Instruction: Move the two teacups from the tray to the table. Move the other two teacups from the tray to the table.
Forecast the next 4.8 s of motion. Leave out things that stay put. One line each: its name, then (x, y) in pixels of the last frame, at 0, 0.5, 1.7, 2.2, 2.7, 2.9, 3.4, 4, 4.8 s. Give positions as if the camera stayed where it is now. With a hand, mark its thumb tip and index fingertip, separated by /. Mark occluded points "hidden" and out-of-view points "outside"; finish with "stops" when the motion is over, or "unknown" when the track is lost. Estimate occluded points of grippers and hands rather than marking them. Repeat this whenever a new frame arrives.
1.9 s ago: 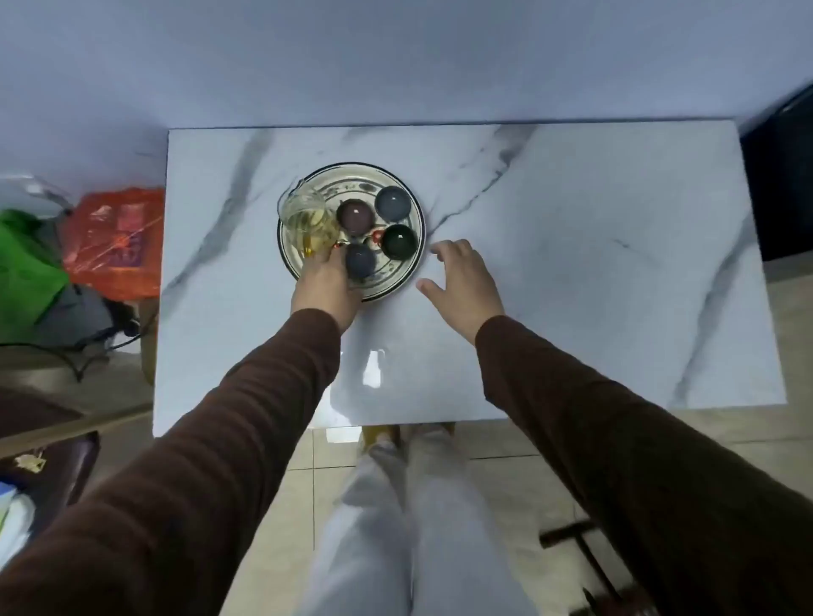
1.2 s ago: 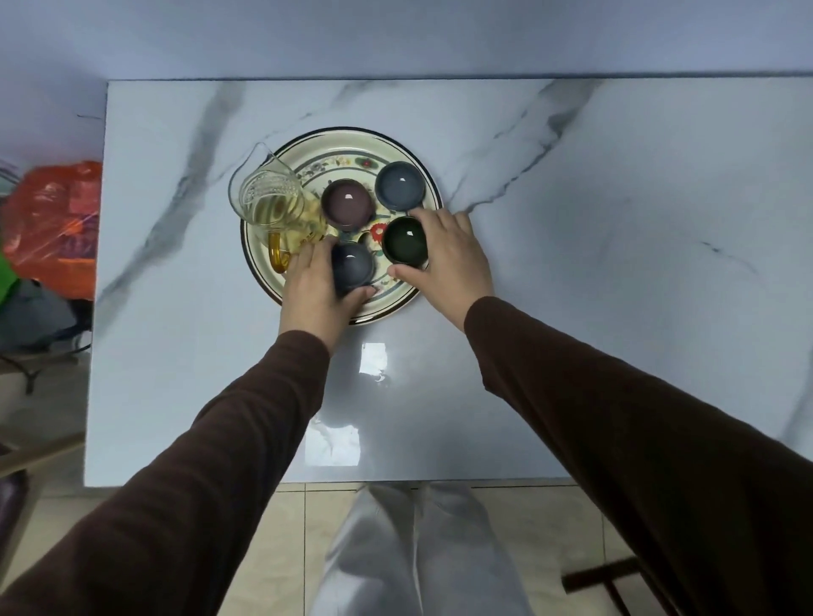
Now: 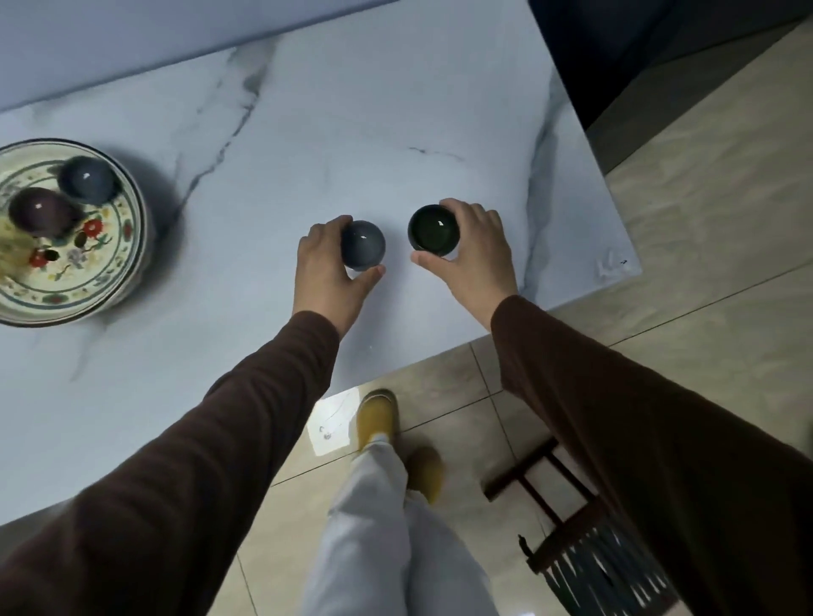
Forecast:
gray teacup: (362, 244) (410, 191) (418, 164) stops
dark green teacup: (433, 230) (475, 168) (466, 138) stops
reddish-brown teacup: (41, 212) (41, 212) (41, 212) (41, 212) (41, 212) (41, 212) (41, 212) (39, 206) (52, 199)
blue teacup: (88, 180) (88, 180) (88, 180) (88, 180) (88, 180) (88, 180) (88, 180) (88, 181) (110, 166)
left hand: (381, 267)/(350, 223) (425, 208)/(399, 171) (428, 182)/(402, 142) (369, 218)/(340, 178) (201, 280)/(166, 241) (120, 278)/(66, 238) (78, 243)/(11, 243) (73, 219)/(10, 225) (79, 200)/(15, 207)
right hand: (414, 253)/(441, 209) (458, 189)/(478, 150) (456, 162)/(470, 115) (426, 177)/(431, 146) (272, 242)/(271, 217) (176, 234)/(178, 207) (84, 210)/(89, 170) (82, 211)/(72, 157) (89, 194)/(103, 143)

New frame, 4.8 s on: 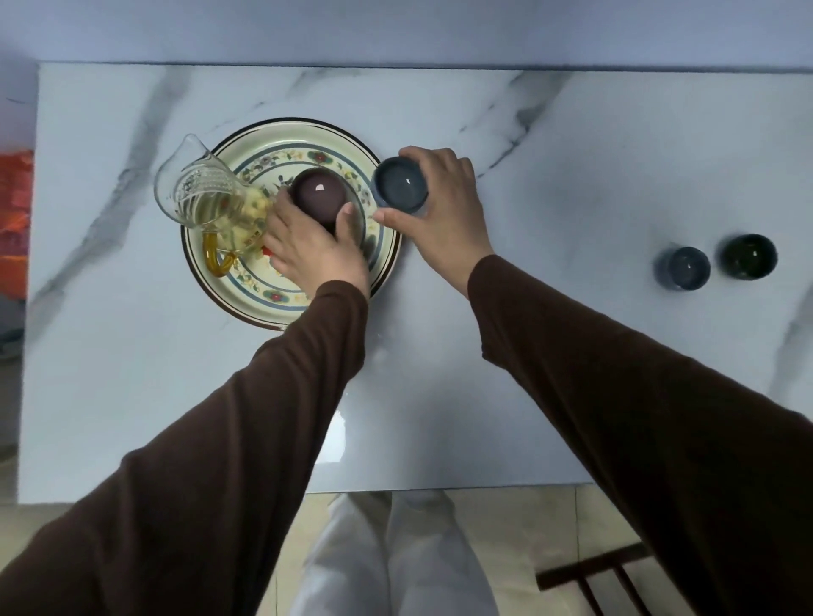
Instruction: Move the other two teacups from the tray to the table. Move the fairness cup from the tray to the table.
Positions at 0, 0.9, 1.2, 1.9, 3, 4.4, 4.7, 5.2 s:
reddish-brown teacup: (319, 194) (644, 364) (690, 360) (706, 336) (694, 334) stops
blue teacup: (400, 184) (745, 376) (782, 368) (765, 322) (754, 320) stops
glass fairness cup with amber handle: (212, 201) (212, 201) (212, 201) (212, 201) (212, 201) (212, 201) (212, 201) (250, 204)
left hand: (344, 204)/(279, 190) (673, 396)/(631, 343) (711, 390)/(677, 338) (727, 361)/(691, 318) (692, 384)/(661, 328) (164, 344)/(157, 296) (156, 288)/(151, 246) (183, 279)/(177, 243)
right hand: (375, 212)/(403, 158) (723, 402)/(764, 348) (760, 389)/(802, 342) (754, 346)/(775, 301) (785, 367)/(807, 316) (218, 316)/(237, 290) (186, 258)/(213, 249) (240, 247)/(227, 260)

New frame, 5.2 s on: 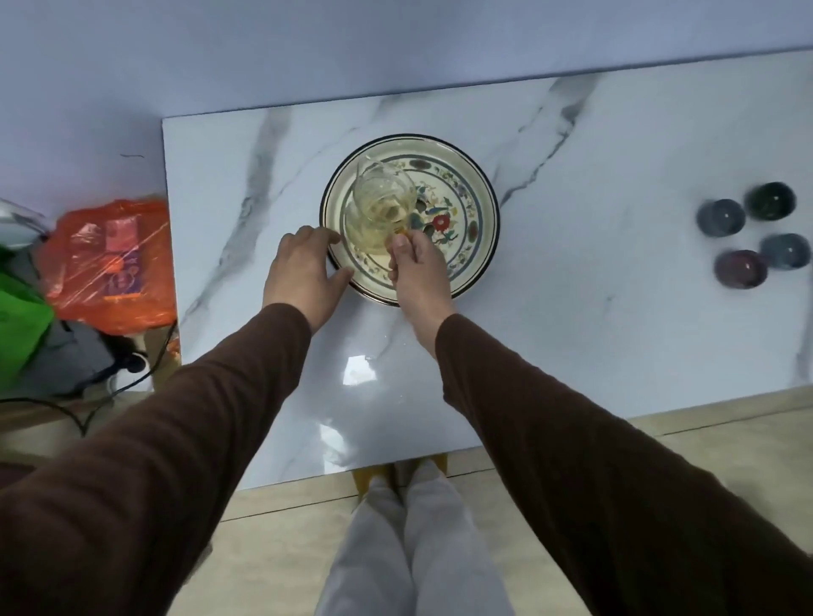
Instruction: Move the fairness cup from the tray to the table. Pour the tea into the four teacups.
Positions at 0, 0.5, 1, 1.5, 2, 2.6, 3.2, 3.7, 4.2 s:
glass fairness cup with amber handle: (382, 206) (607, 272) (812, 336) outside outside outside outside outside outside
left hand: (348, 270)/(335, 243) (522, 297)/(518, 256) (711, 352)/(703, 312) (769, 310)/(756, 275) (803, 262)/(785, 230) (766, 236)/(744, 202) (731, 234)/(716, 193) (727, 234)/(714, 194) (727, 234)/(709, 198)
right hand: (398, 236)/(385, 248) (631, 305)/(612, 329) outside/(807, 387) outside outside outside outside outside outside

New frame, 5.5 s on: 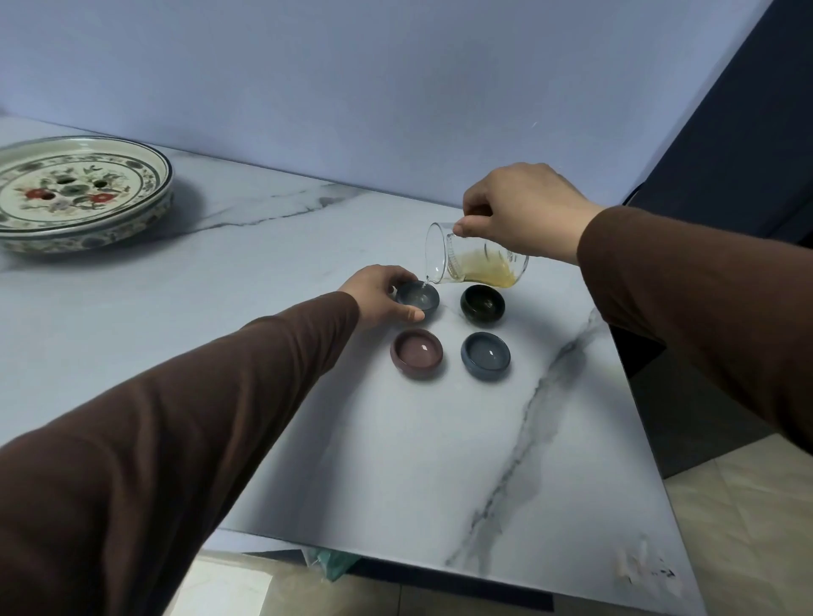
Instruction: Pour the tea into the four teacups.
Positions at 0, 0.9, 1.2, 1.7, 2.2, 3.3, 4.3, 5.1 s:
glass fairness cup with amber handle: (475, 255) (478, 253) (486, 265) (500, 290) (496, 330) (474, 318) (484, 310) (578, 287)
left hand: (422, 315)/(414, 280) (421, 315)/(415, 281) (423, 316)/(415, 284) (413, 329)/(401, 293) (429, 380)/(406, 327) (419, 377)/(406, 336) (419, 376)/(406, 335) (477, 309)/(470, 261)
right hand: (452, 222)/(478, 225) (452, 219)/(479, 224) (480, 222)/(499, 238) (515, 243)/(522, 267) (486, 289)/(508, 300) (453, 282)/(482, 285) (467, 271)/(496, 278) (596, 248)/(595, 268)

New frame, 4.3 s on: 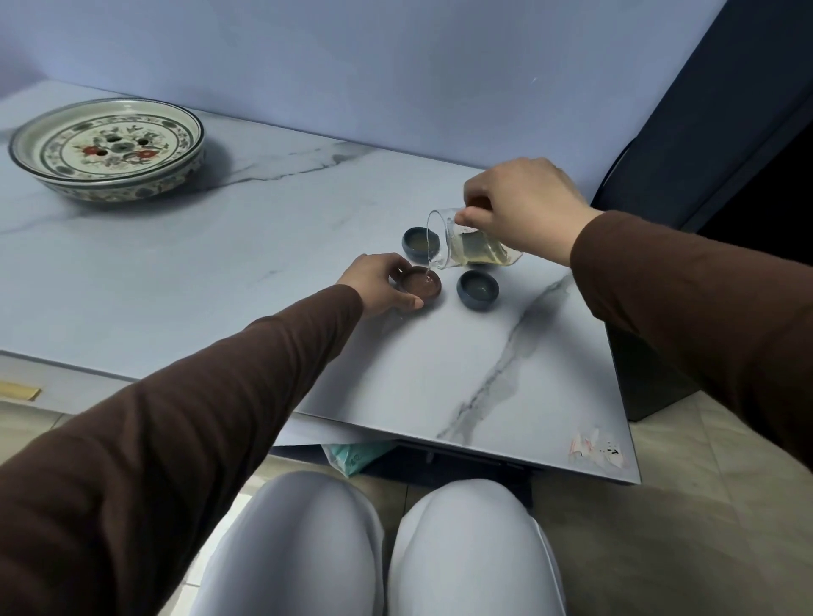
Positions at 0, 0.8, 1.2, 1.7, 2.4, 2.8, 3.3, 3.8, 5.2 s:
glass fairness cup with amber handle: (470, 240) (554, 226) (546, 218) (524, 212) (523, 205) (520, 203) (525, 205) (550, 230) (508, 254)
left hand: (420, 304)/(410, 272) (471, 250)/(467, 210) (478, 259)/(475, 227) (480, 261)/(478, 239) (480, 260)/(478, 234) (480, 260)/(479, 235) (480, 260)/(477, 237) (474, 242)/(474, 206) (483, 303)/(469, 278)
right hand: (457, 208)/(480, 213) (570, 191)/(570, 209) (547, 187)/(560, 199) (517, 187)/(536, 192) (514, 179)/(534, 182) (510, 178)/(531, 180) (519, 177)/(539, 184) (567, 195)/(564, 216) (506, 239)/(519, 237)

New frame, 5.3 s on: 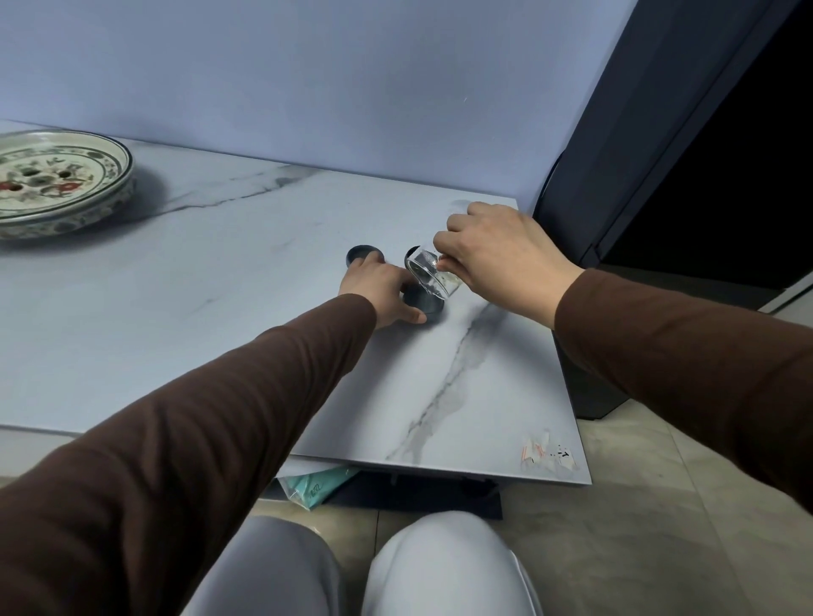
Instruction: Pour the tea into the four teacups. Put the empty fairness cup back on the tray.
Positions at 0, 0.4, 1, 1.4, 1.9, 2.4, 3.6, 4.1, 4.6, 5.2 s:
glass fairness cup with amber handle: (441, 265) (440, 253) (440, 255) (441, 258) (465, 274) (462, 266) (296, 118) outside outside outside
left hand: (428, 316)/(416, 291) (427, 316)/(419, 287) (427, 317)/(415, 289) (427, 316)/(415, 291) (427, 317)/(418, 285) (409, 299)/(401, 266) (226, 176)/(230, 162) outside outside outside
right hand: (437, 251)/(449, 248) (448, 248)/(455, 250) (441, 254)/(458, 256) (454, 262)/(463, 264) (467, 255)/(484, 263) (490, 232)/(491, 260) (349, 111)/(345, 126) outside outside outside

